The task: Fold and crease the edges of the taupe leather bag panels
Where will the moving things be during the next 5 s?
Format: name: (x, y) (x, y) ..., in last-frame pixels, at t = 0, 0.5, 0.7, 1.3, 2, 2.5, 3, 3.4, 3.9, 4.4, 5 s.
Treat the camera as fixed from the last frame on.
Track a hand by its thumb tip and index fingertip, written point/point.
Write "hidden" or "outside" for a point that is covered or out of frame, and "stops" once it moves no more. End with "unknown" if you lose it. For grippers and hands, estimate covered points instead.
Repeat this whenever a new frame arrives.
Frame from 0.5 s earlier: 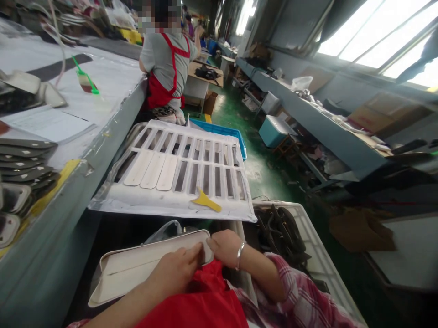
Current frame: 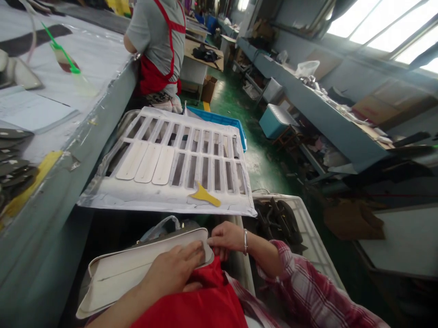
taupe leather bag with cream-backed panel: (142, 265) (154, 262) (159, 264) (153, 269) (156, 272) (161, 265) (156, 265) (157, 263) (157, 275) (160, 271) (175, 268)
right hand: (206, 241)/(213, 247) (207, 245)/(214, 250) (205, 245)/(213, 249) (204, 243)/(208, 237) (201, 235)/(194, 235) (199, 231)/(197, 233) (191, 234)/(192, 231) (188, 230)/(190, 227) (203, 235)/(195, 237) stops

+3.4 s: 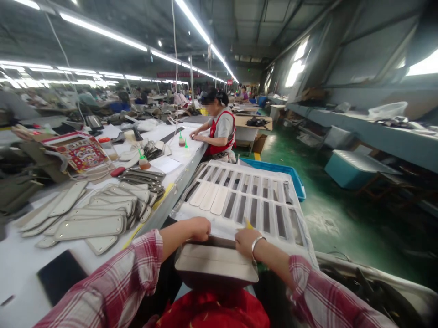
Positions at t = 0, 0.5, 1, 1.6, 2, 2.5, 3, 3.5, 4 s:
taupe leather bag with cream-backed panel: (216, 262) (217, 268) (218, 268) (227, 274) (227, 271) (231, 273) (220, 269) (211, 265) (207, 264)
left hand: (206, 241)/(206, 244) (221, 249)/(234, 252) (231, 251)/(239, 258) unknown
right hand: (239, 246)/(240, 247) (250, 254)/(243, 255) (248, 254)/(244, 257) (248, 257)/(245, 260) (247, 258)/(239, 255) (238, 256)/(239, 256) (233, 255)/(226, 251) (219, 250)/(215, 251) (199, 249)/(195, 250)

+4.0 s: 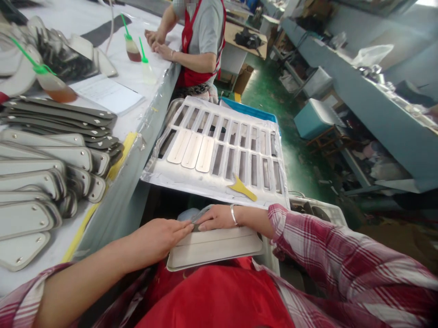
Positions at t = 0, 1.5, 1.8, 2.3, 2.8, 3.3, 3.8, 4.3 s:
taupe leather bag with cream-backed panel: (214, 246) (214, 241) (207, 240) (207, 243) (210, 246) (208, 248) (203, 241) (221, 237)
left hand: (176, 240)/(196, 229) (240, 270)/(245, 255) (236, 267)/(240, 255) (237, 260)/(240, 257) (243, 260)/(242, 260) (241, 258)/(238, 258) (238, 248)/(235, 250) (219, 254)/(218, 250)
right hand: (200, 230)/(192, 229) (264, 243)/(269, 243) (266, 253)/(264, 244) (264, 261)/(259, 258) (262, 259)/(263, 262) (256, 253)/(263, 275) (244, 247)/(239, 262) (239, 243)/(233, 256)

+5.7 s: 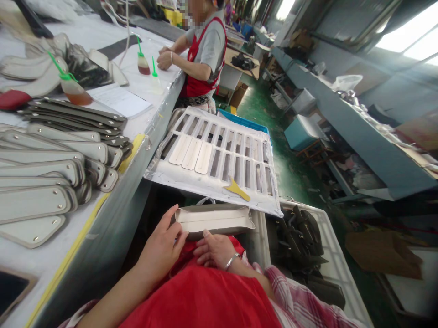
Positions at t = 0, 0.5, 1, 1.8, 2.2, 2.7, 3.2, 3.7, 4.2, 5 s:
taupe leather bag with cream-backed panel: (212, 220) (212, 219) (227, 228) (247, 217) (240, 218) (240, 215) (235, 217) (237, 212) (232, 219) (235, 215)
yellow forked creasing tool: (236, 190) (236, 190) (236, 190) (237, 190) (232, 188) (267, 209) (253, 218) stops
left hand: (184, 232)/(183, 236) (181, 231)/(180, 236) (191, 240)/(195, 220) (258, 208)/(259, 212) (255, 208)/(257, 211) (257, 209)/(263, 210) (251, 214)/(260, 212) (248, 191)/(254, 205) (255, 212)/(252, 204) (249, 197)/(252, 205)
right hand: (205, 228)/(197, 245) (189, 229)/(184, 245) (217, 248)/(215, 267) (244, 195)/(244, 188) (239, 192)/(240, 185) (274, 198)/(269, 200) (250, 196)/(254, 205) (247, 196)/(250, 202) (248, 195)/(250, 202) (246, 198)/(247, 204)

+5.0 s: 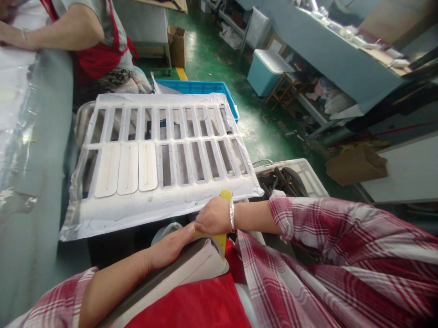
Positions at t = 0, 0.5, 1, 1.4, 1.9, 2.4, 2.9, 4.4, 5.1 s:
taupe leather bag with cream-backed panel: (174, 276) (175, 278) (180, 280) (183, 281) (188, 277) (174, 319) (184, 313) (160, 327) (157, 327)
yellow forked creasing tool: (219, 236) (219, 237) (227, 239) (234, 241) (245, 245) (250, 260) (254, 265) (256, 296) (252, 286)
left hand: (195, 227)/(208, 227) (201, 238)/(211, 240) (207, 240)/(217, 241) (216, 243)/(223, 240) (226, 247)/(229, 237) (218, 283)/(214, 241) (223, 276)/(213, 240) (211, 271)/(218, 239) (207, 272)/(217, 240)
right hand: (192, 227)/(203, 227) (191, 234)/(202, 229) (196, 236)/(207, 231) (202, 236)/(211, 233) (215, 238)/(222, 238) (218, 239)/(227, 234) (226, 242)/(233, 238) (242, 285)/(236, 267) (234, 274)/(229, 262)

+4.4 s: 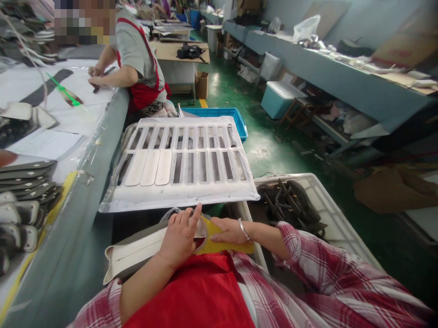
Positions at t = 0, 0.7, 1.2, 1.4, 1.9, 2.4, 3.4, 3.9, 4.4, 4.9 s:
taupe leather bag with cream-backed panel: (152, 250) (150, 249) (147, 245) (147, 244) (143, 246) (137, 247) (141, 253) (141, 254) (143, 253) (144, 247)
yellow forked creasing tool: (216, 239) (216, 235) (212, 232) (212, 232) (205, 236) (196, 242) (208, 195) (219, 200) (203, 191) (186, 182)
left hand: (194, 234)/(200, 206) (190, 233)/(199, 206) (188, 232)/(200, 208) (188, 233)/(199, 208) (186, 233)/(197, 209) (188, 243)/(189, 209) (194, 243)/(193, 215) (192, 247)/(190, 216) (192, 247)/(191, 218) (196, 244)/(190, 214)
right hand: (212, 241)/(213, 233) (208, 234)/(208, 230) (203, 232)/(201, 230) (203, 232)/(201, 230) (198, 232)/(198, 234) (185, 230)/(188, 236) (197, 194)/(198, 195) (208, 196)/(210, 198) unknown

